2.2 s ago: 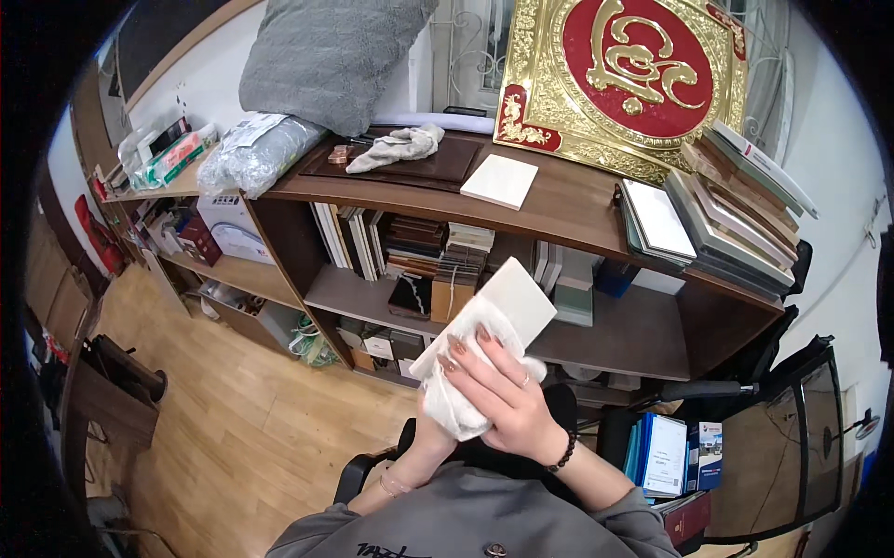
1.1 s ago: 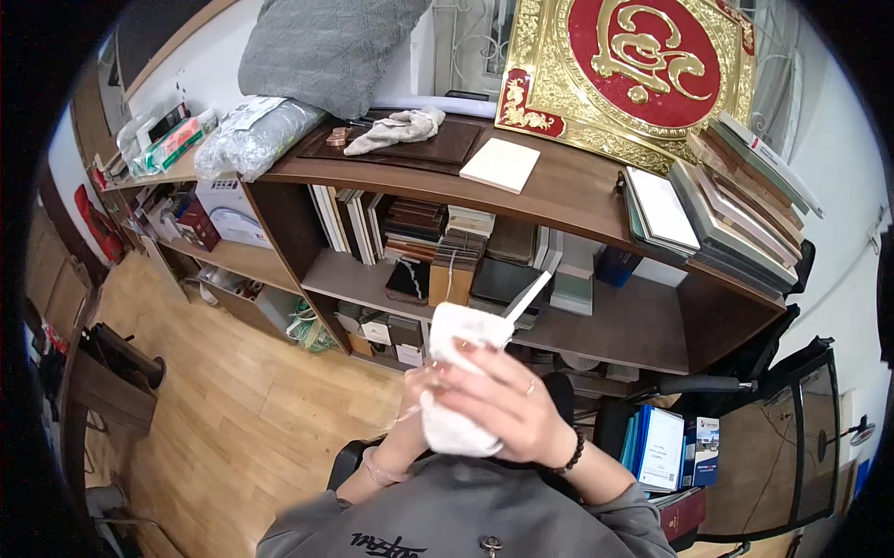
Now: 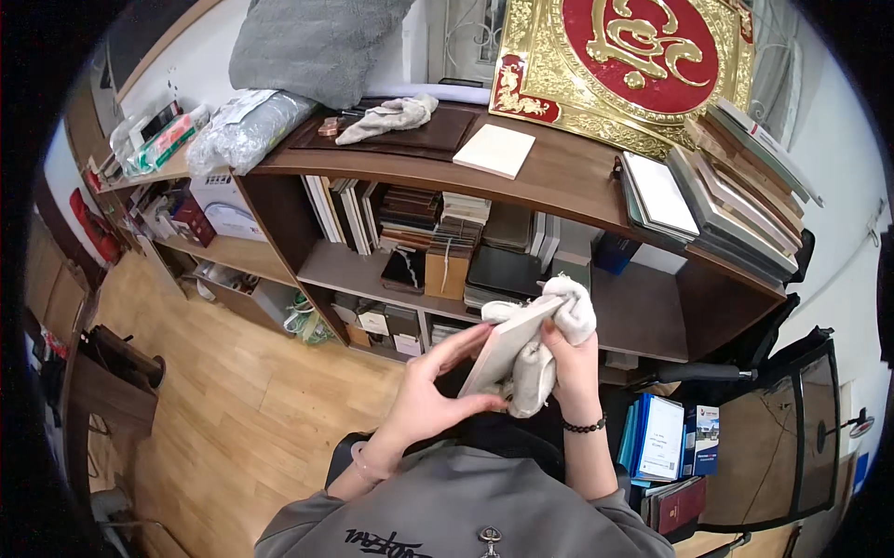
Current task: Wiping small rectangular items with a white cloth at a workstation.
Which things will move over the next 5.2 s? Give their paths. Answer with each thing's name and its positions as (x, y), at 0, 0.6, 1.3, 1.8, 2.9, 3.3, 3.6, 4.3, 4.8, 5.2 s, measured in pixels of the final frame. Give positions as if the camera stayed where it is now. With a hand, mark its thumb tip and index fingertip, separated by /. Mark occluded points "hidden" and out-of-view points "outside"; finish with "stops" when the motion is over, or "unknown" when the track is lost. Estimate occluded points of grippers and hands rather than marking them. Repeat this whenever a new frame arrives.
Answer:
white cleaning cloth: (545, 342) (550, 293) (507, 332) (561, 317) (511, 341) (526, 352) (507, 401) (456, 347) (488, 419) (538, 398)
white rectangular sample board: (506, 346) (469, 346) (429, 342) (397, 312) (444, 315) (476, 293) (464, 324) (494, 309) (465, 335) (501, 330)
left hand: (497, 386)/(493, 330) (465, 358)/(465, 331) (417, 357)/(410, 338) (347, 313)/(352, 288) (405, 305)/(418, 286) (410, 317)/(439, 302) (414, 315)/(468, 301) (403, 340)/(449, 316) (403, 325)/(450, 305) (431, 310)/(493, 297)
right hand: (548, 319)/(550, 291) (520, 340)/(526, 303) (521, 344)/(519, 305) (560, 334)/(566, 298) (530, 349)/(512, 317) (509, 366)/(527, 340) (518, 399)/(520, 367) (486, 382)/(487, 346) (515, 435)/(500, 401) (565, 352)/(564, 319)

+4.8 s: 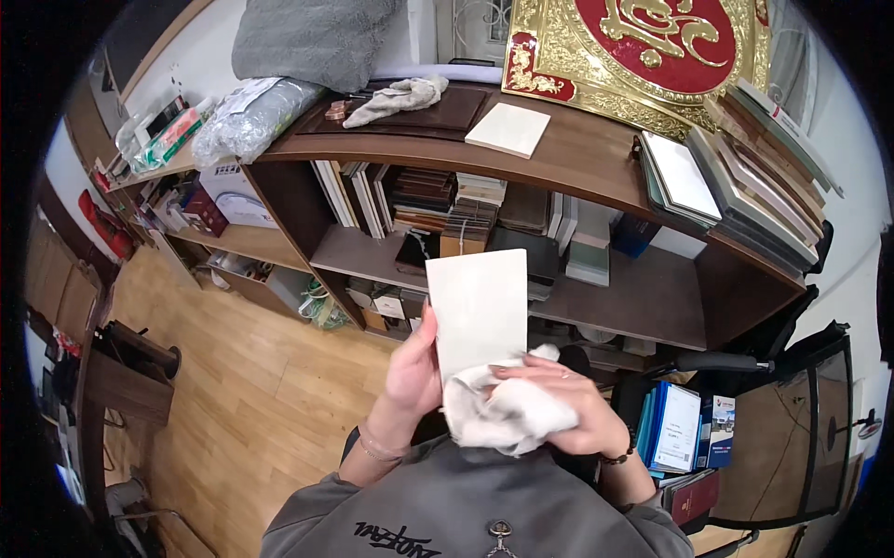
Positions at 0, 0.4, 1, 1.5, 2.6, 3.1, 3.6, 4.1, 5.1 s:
white cleaning cloth: (503, 409) (554, 386) (523, 418) (469, 379) (480, 372) (491, 359) (572, 356) (605, 358) (503, 299)
white rectangular sample board: (479, 321) (517, 315) (539, 328) (599, 275) hidden hidden hidden hidden hidden
white rectangular sample board: (507, 130) (507, 130) (507, 130) (507, 130) (507, 130) (507, 130) (507, 130) (509, 163) (539, 272)
left hand: (415, 310)/(464, 289) (444, 294)/(508, 280) (454, 311)/(535, 309) (470, 380)/(473, 365) (479, 370)/(482, 354) (493, 359)/(491, 338) (540, 194)/(520, 126) (496, 197)/(505, 153) (451, 317)/(466, 279)
right hand: (530, 425)/(515, 390) (583, 339)/(582, 304) (506, 380)/(550, 331) (586, 297)/(578, 292) (622, 231)/(605, 222) (568, 312)/(580, 303) (588, 356)/(555, 352) (635, 360)/(609, 345) (508, 345)/(511, 298)

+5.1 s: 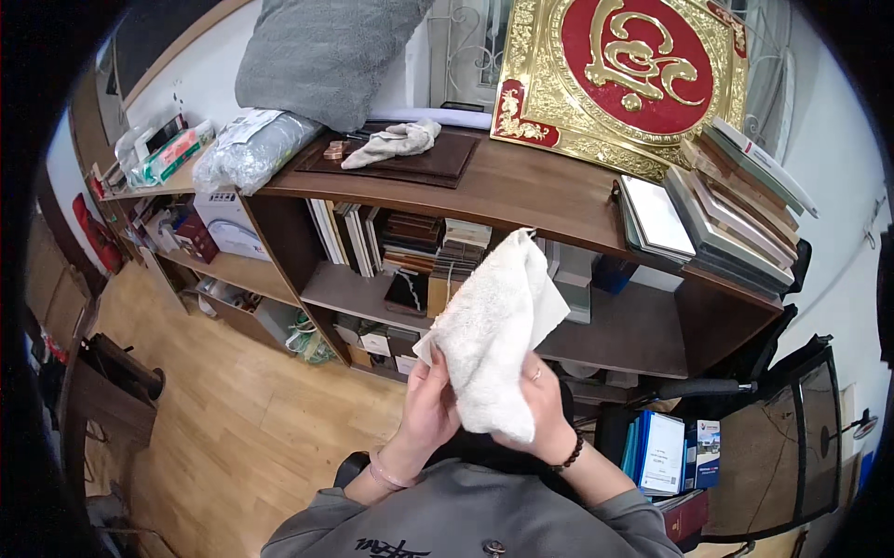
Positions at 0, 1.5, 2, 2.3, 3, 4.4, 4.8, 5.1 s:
white cleaning cloth: (492, 335) (566, 348) (659, 328) (527, 346) (612, 306) (603, 376) (509, 338) (522, 338)
white rectangular sample board: (524, 310) (506, 343) (511, 345) (476, 386) (502, 355) (483, 343) (470, 349) (485, 341)
left hand: (443, 352)/(457, 317) (493, 387)/(496, 356) (494, 376)/(497, 351) (490, 380)/(494, 347) (477, 392)/(476, 362) (451, 348)/(466, 333) (461, 360)/(487, 345) (455, 365)/(475, 347)
right hand: (496, 377)/(499, 334) (561, 351)/(593, 322) (637, 341)/(657, 317) (521, 390)/(522, 344) (577, 335)/(595, 307) (630, 351)/(620, 320) (509, 373)/(512, 347) (531, 348)/(538, 333)

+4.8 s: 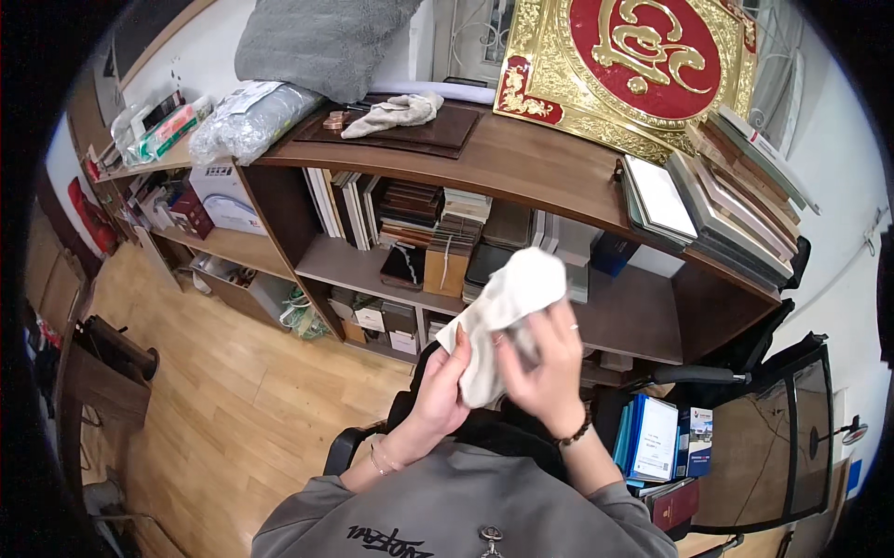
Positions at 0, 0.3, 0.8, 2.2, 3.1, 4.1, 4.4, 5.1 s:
white cleaning cloth: (508, 314) (521, 314) (562, 381) (462, 380) (457, 376) (514, 269) (540, 178) (514, 176)
white rectangular sample board: (468, 324) (483, 317) (508, 324) (579, 260) hidden hidden hidden hidden
left hand: (459, 335)/(485, 321) (452, 340)/(473, 323) (475, 326)/(495, 319) (456, 383)/(455, 376) (453, 377)/(452, 373) (472, 389)/(482, 344) (366, 335)/(371, 324) (361, 343)/(364, 334)
right hand: (508, 349)/(511, 323) (530, 325)/(537, 310) (573, 361)/(587, 339) (597, 251)/(603, 244) (579, 260)/(584, 254) (550, 255)/(558, 223) (547, 148)/(560, 136) (503, 152)/(487, 140)

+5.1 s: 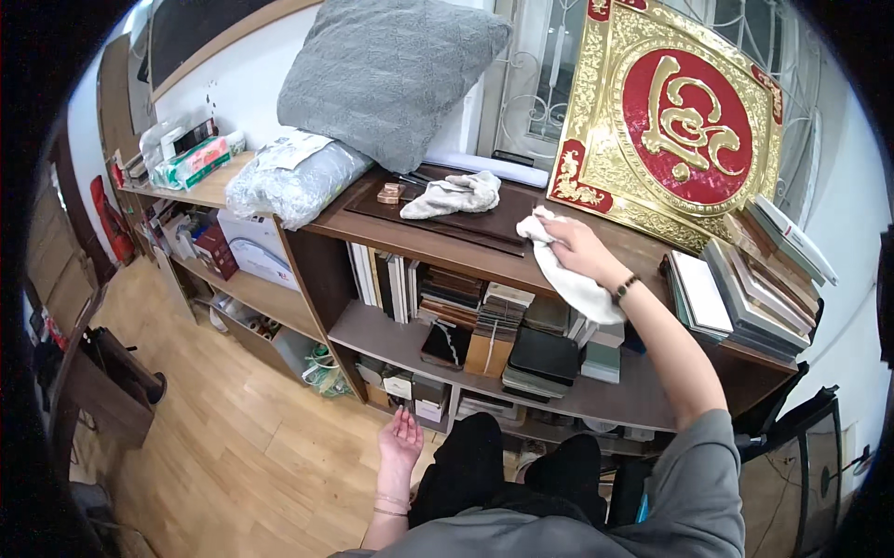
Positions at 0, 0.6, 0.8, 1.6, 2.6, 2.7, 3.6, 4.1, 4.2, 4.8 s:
white cleaning cloth: (566, 269) (419, 232) (429, 231) (575, 280) (662, 502) (665, 506) (643, 455) (599, 494) (593, 489) (485, 510)
riveted swatch deck with white top card: (700, 292) (700, 292) (700, 292) (700, 292) (700, 292) (699, 292) (677, 373) (539, 447) (534, 449) (498, 446)
green swatch deck with dark tag: (677, 303) (677, 303) (677, 303) (677, 303) (677, 303) (677, 303) (644, 301) hidden hidden hidden
left hand: (396, 418)/(398, 409) (406, 415)/(408, 407) (405, 415)/(409, 407) (417, 417)/(420, 408) (692, 339)/(710, 310) (685, 335)/(702, 306) (633, 420)/(674, 374) (484, 409)/(545, 392) (471, 417)/(534, 399) (445, 430)/(515, 417)
right hand: (557, 245)/(541, 230) (427, 222)/(407, 211) (427, 244)/(419, 228) (566, 290)/(568, 260) (654, 490)/(680, 465) (665, 486)/(685, 461) (670, 406)/(660, 378) (579, 466)/(571, 442) (587, 455)/(578, 441) (517, 534)/(482, 535)

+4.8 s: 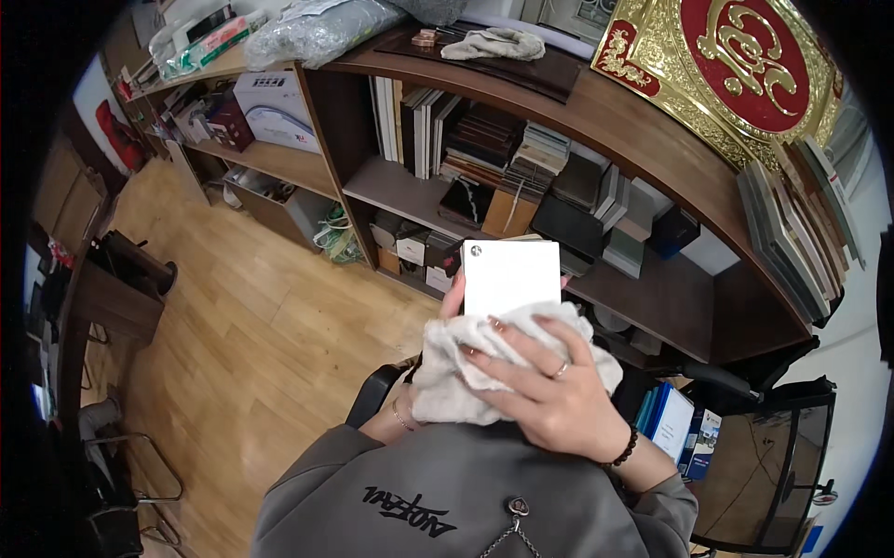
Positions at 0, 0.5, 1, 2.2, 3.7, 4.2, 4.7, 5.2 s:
white cleaning cloth: (489, 365) (670, 302) (670, 306) (595, 376) (700, 195) (703, 198) (700, 196) (763, 128)
riveted swatch deck with white top card: (513, 290) (527, 288) (526, 288) (532, 321) (687, 126) (691, 130) (694, 127) (683, 127)
green swatch deck with dark tag: hidden (471, 357) (453, 338) (502, 234) (647, 87) (631, 96) (618, 93) (618, 93)
left hand: (456, 262)/(534, 265) (485, 309)/(528, 295) (467, 327)/(509, 292) (499, 286)/(548, 286) (647, 48)/(633, 45) (618, 63)/(603, 70) (702, 98)/(701, 66) (678, 80)/(682, 68)
right hand: (521, 403)/(482, 396) (695, 299)/(697, 265) (713, 291)/(700, 274) (623, 347)/(597, 314) (695, 153)/(704, 140) (703, 157)/(713, 142) (695, 157)/(707, 137) (743, 145)/(784, 131)

